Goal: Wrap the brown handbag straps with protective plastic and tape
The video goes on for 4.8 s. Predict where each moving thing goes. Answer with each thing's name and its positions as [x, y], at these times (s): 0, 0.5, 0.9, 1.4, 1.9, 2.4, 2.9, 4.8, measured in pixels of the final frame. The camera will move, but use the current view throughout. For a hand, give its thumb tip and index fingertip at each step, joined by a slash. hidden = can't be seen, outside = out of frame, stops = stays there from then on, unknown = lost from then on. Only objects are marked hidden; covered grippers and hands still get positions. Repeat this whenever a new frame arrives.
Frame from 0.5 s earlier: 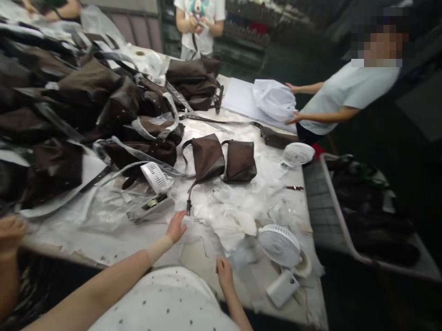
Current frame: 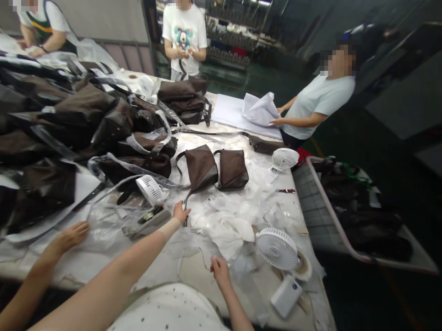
brown handbag with buckle strap: [201, 168] [206, 163] [218, 159] [224, 193] [231, 220] [176, 274] [180, 274] hidden
left hand: [190, 212]/[187, 206] [201, 185]/[202, 186] [224, 157]/[224, 161] [274, 181]/[268, 189] [187, 262]/[188, 240] [107, 288]/[115, 279] [191, 283]/[201, 263] unknown
right hand: [213, 255]/[213, 269] [217, 245]/[218, 248] [219, 190]/[241, 173] [247, 179]/[276, 159] [271, 198]/[268, 189] [236, 245]/[233, 241] [206, 273]/[206, 256] [287, 192]/[284, 195]

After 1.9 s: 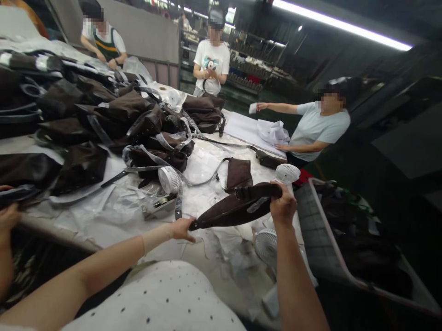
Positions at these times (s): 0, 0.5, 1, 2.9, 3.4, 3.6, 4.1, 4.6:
brown handbag with buckle strap: [237, 207] [188, 241] [187, 249] hidden hidden hidden [180, 249] [180, 249]
small clear plastic sleeve: hidden hidden hidden hidden hidden [286, 200] [246, 209] [214, 229]
left hand: [196, 237]/[198, 222] [142, 234]/[145, 232] [197, 255]/[206, 243] unknown
right hand: [272, 187]/[270, 182] [239, 230]/[236, 228] [209, 253]/[210, 240] [286, 202]/[283, 205] [277, 204]/[279, 205] [289, 196]/[289, 197] [254, 207]/[252, 207] [223, 228]/[217, 224]

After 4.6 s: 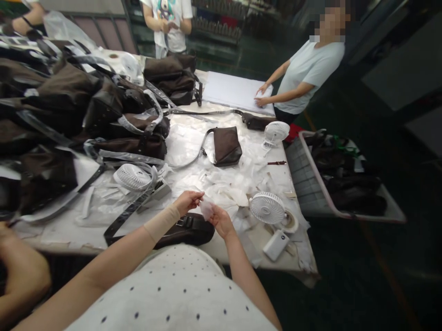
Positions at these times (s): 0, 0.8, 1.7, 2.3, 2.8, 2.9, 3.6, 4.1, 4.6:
brown handbag with buckle strap: [182, 232] [182, 232] [189, 230] [176, 229] [178, 227] [178, 227] [176, 226] stops
small clear plastic sleeve: [206, 208] [211, 212] [239, 208] [240, 211] [239, 212] [239, 212] [239, 218] [237, 215] [236, 212]
left hand: [206, 191]/[203, 197] [200, 215]/[206, 212] [228, 219]/[237, 208] [239, 216]/[238, 210] [238, 214]/[237, 213] [238, 215]/[235, 215] [238, 222]/[230, 224] [237, 223]/[231, 220] [233, 224]/[230, 211]
right hand: [214, 204]/[209, 202] [229, 209]/[231, 208] [244, 204]/[245, 209] [244, 206]/[243, 210] [243, 207]/[241, 209] stops

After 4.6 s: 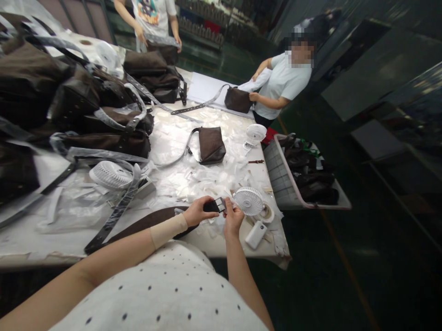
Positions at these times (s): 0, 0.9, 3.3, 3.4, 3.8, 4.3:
brown handbag with buckle strap: [159, 223] [156, 225] [141, 227] [139, 229] [156, 223] [160, 221]
small clear plastic sleeve: [221, 204] [215, 202] hidden [187, 216] [194, 223] [194, 222]
left hand: [219, 215]/[215, 204] [216, 212]/[214, 192] unknown
right hand: [228, 198]/[224, 201] [219, 200]/[215, 203] [178, 206]/[172, 203] [191, 216]/[181, 215] [201, 221]/[201, 216] [199, 220]/[203, 221]

